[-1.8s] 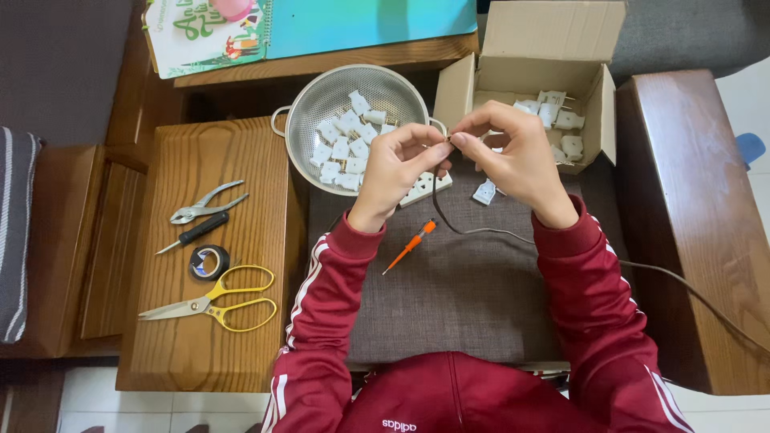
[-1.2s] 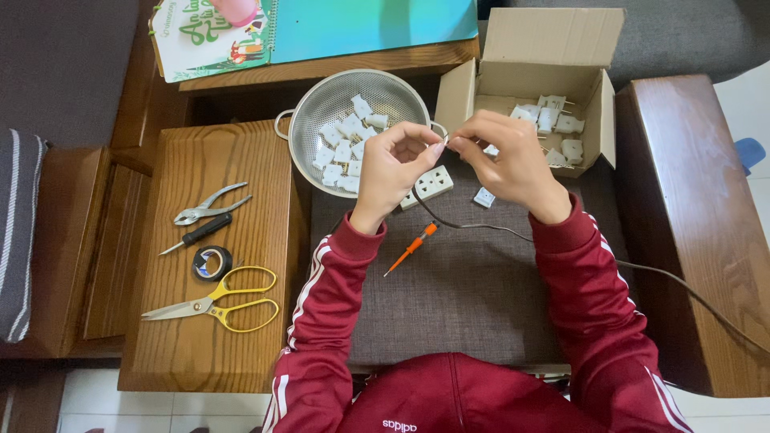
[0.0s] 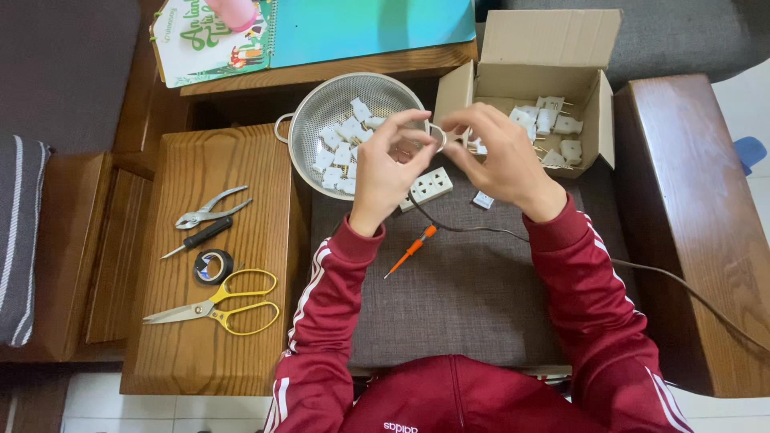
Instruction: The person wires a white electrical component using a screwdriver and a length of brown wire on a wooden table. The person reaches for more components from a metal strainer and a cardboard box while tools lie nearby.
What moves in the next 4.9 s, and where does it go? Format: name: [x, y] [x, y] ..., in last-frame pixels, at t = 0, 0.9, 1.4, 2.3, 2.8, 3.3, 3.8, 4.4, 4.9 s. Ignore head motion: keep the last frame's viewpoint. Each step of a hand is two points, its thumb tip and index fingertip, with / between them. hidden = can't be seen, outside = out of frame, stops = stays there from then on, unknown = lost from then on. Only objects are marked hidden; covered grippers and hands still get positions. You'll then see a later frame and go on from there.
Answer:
brown electrical wire: [493, 230] [493, 236] [493, 235] [493, 234] [494, 235] [502, 247] [494, 251] stops
left hand: [435, 147]/[428, 113] [440, 155]/[446, 146] [443, 156]/[442, 148] [446, 156]/[446, 148] [444, 153]/[448, 147] [459, 169]/[458, 168] [441, 229]/[454, 206] [468, 253]/[478, 242] [458, 228]/[467, 209]
right hand: [438, 143]/[438, 130] [452, 136]/[458, 146] [450, 149]/[447, 146] [450, 148]/[452, 146] [451, 145]/[450, 145] [508, 98]/[503, 120] [517, 164]/[515, 163] [481, 202]/[482, 188] [472, 201]/[470, 186]

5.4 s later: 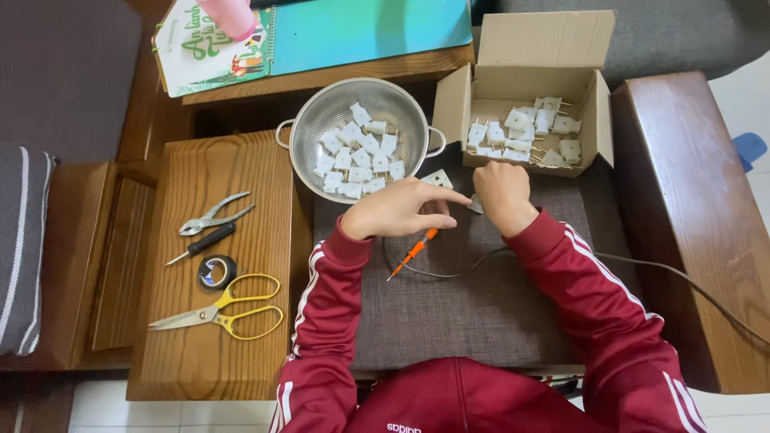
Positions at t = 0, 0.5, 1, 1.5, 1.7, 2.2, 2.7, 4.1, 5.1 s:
brass plug pin: hidden hidden hidden hidden hidden [451, 168] [446, 148] stops
left hand: [456, 224]/[469, 203] [456, 222]/[468, 202] [457, 223]/[470, 203] [458, 220]/[470, 202] [457, 217]/[469, 200] [441, 160]/[440, 150] [448, 151]/[448, 143] [443, 141]/[444, 132] [443, 145]/[444, 134]
right hand: [490, 184]/[490, 187] [482, 178]/[483, 179] [482, 183]/[479, 179] [482, 192]/[476, 188] [481, 195]/[477, 189] [464, 178]/[456, 170] [447, 160]/[450, 143] [452, 145]/[454, 144] [452, 146]/[455, 145]

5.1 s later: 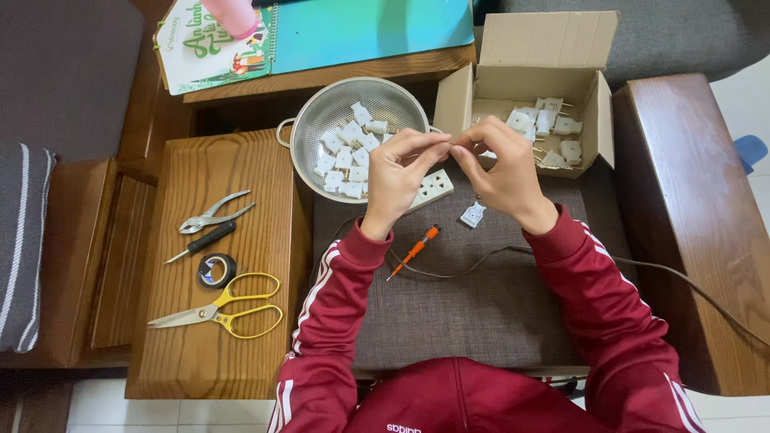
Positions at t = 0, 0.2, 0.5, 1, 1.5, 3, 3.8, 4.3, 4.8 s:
orange screwdriver: [415, 250] [415, 250] [415, 250] [415, 250] [415, 250] [415, 250] [416, 251] [461, 203] [488, 123]
brass plug pin: [450, 143] [450, 143] [450, 144] [451, 143] [451, 142] [448, 142] [389, 118] [360, 110] [386, 114]
left hand: [444, 145]/[445, 134] [446, 146]/[447, 135] [447, 145]/[448, 135] [448, 145]/[447, 136] [451, 146]/[451, 133] [449, 147]/[449, 138] [401, 122]/[395, 105] [367, 114]/[364, 95] [381, 118]/[383, 101]
right hand: [453, 146]/[456, 145] [454, 148]/[455, 148] [451, 150]/[453, 151] [453, 151]/[456, 153] [456, 143]/[456, 145] [454, 150]/[454, 149] [435, 246]/[429, 239] [475, 200]/[466, 196] [498, 133]/[491, 114]

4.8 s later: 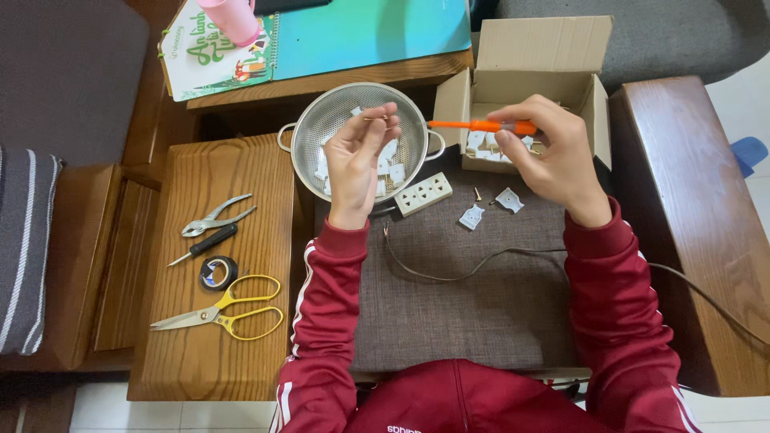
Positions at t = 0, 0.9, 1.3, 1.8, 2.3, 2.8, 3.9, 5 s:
orange screwdriver: [484, 125] [473, 133] stops
brass plug pin: [385, 118] [399, 122] [406, 125] [410, 130] [408, 130] [409, 130] [404, 120] [406, 124]
left hand: [380, 122]/[382, 105] [402, 130]/[397, 101] [410, 132]/[405, 106] [411, 134]/[411, 118] [407, 129]/[407, 116] [408, 129]/[407, 116] [397, 127]/[403, 112] [411, 133]/[407, 111]
right hand: [495, 135]/[488, 116] [482, 136]/[477, 123] [488, 136]/[480, 132] [486, 132]/[481, 132] [483, 137]/[490, 116] [504, 128]/[486, 128] [505, 126]/[497, 124] [501, 126]/[494, 125]

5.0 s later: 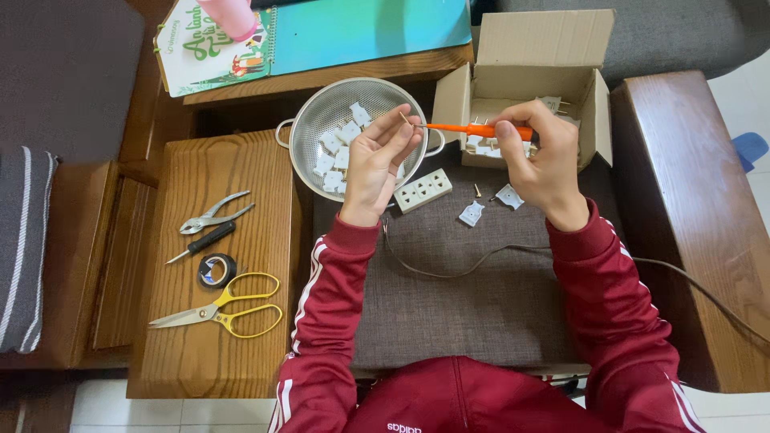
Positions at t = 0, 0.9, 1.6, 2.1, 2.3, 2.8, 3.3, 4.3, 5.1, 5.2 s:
brown electrical wire: [493, 249] [493, 249] [493, 249] [493, 249] [493, 249] [462, 259] [485, 213] [494, 215] [494, 222] [494, 222]
orange screwdriver: [479, 130] [479, 133] [461, 168] [441, 232] [441, 215] stops
brass plug pin: [405, 119] [418, 124] [383, 110] [375, 104] [377, 105] [366, 103] [383, 110] [433, 138] [432, 132] [431, 132]
left hand: [410, 129]/[406, 106] [419, 128]/[414, 108] [382, 113]/[372, 91] [380, 115]/[372, 93] [382, 116]/[374, 92] [373, 114]/[363, 88] [386, 117]/[385, 101] [438, 144]/[437, 131] [437, 141]/[435, 127] [437, 139]/[435, 123]
right hand: [502, 121]/[495, 120] [489, 134]/[496, 123] [483, 161]/[478, 163] [421, 207]/[426, 201] [377, 236]/[404, 235] [385, 217]/[381, 218] [433, 136]/[432, 127] [448, 126]/[449, 124] [448, 132]/[450, 129] [448, 136]/[450, 130]

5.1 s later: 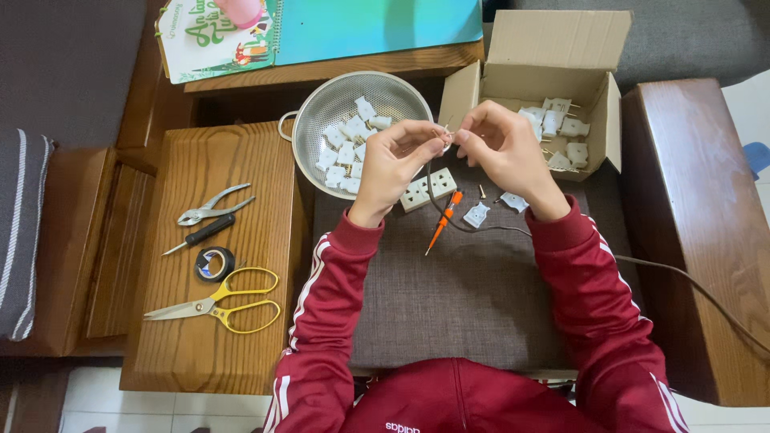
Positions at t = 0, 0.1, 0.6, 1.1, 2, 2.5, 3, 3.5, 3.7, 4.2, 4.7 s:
right hand: [457, 133]/[459, 131] [456, 137]/[459, 132] [459, 127]/[458, 125] [460, 128]/[459, 133] [462, 127]/[460, 149] [457, 127]/[453, 132] [460, 123]/[455, 138] [459, 126]/[453, 137] [466, 121]/[461, 128] [465, 123]/[460, 126] [459, 125]/[457, 135]

